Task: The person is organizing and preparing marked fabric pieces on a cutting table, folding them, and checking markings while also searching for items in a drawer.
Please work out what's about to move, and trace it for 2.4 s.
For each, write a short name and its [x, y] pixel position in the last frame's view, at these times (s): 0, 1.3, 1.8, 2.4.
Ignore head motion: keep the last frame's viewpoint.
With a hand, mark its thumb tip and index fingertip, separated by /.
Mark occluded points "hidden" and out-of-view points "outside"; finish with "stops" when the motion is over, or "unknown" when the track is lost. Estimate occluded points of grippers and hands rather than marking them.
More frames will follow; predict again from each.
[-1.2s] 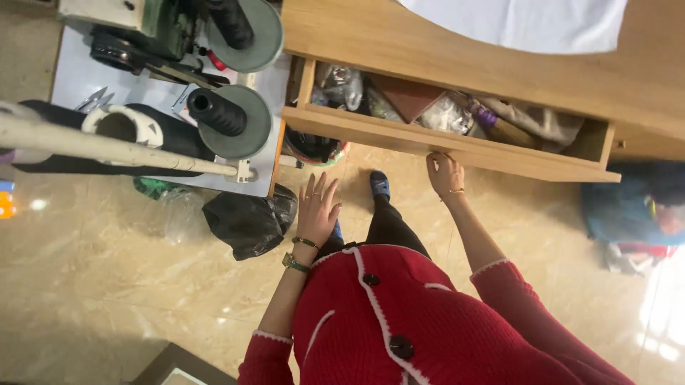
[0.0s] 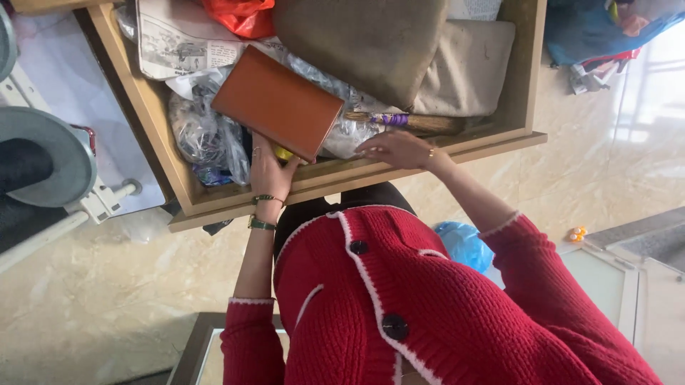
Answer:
wooden drawer: [337, 102] [337, 102] [350, 97] [346, 32]
left hand: [300, 157]/[270, 132] [295, 168]/[286, 180] [310, 199]/[296, 161] [295, 86]/[252, 51]
right hand: [363, 156]/[355, 153] [348, 153]/[353, 155] [406, 172]/[410, 134] [394, 60]/[417, 21]

